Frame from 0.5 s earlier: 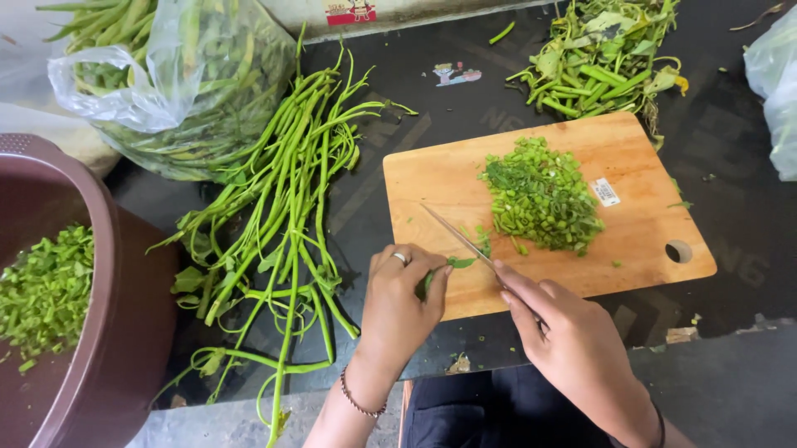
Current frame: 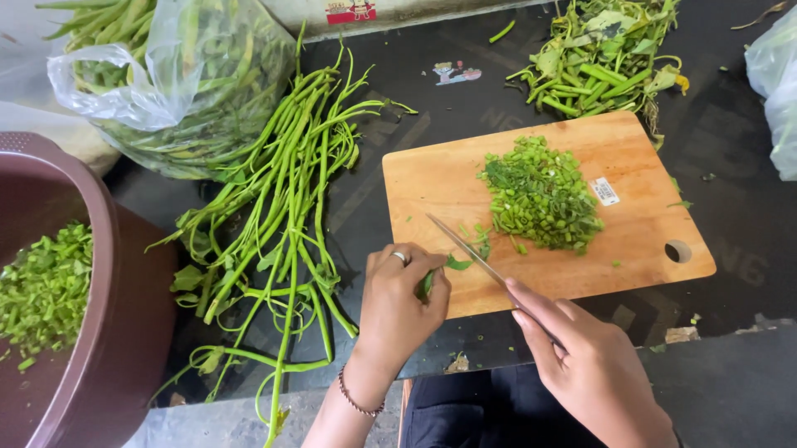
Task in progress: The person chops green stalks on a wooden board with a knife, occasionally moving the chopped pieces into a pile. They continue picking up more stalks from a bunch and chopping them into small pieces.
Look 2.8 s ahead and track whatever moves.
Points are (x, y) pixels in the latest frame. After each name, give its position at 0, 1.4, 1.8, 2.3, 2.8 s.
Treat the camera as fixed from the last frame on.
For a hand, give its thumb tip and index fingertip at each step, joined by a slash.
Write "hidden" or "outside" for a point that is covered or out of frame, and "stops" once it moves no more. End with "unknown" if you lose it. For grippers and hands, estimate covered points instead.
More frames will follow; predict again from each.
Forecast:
small kitchen knife: (488, 268) (453, 262) (487, 250) (468, 269) (474, 246)
right hand: (518, 321)/(511, 280) (486, 312)/(469, 271) (511, 304)/(507, 265) (498, 327)/(489, 285) (497, 293)/(492, 258)

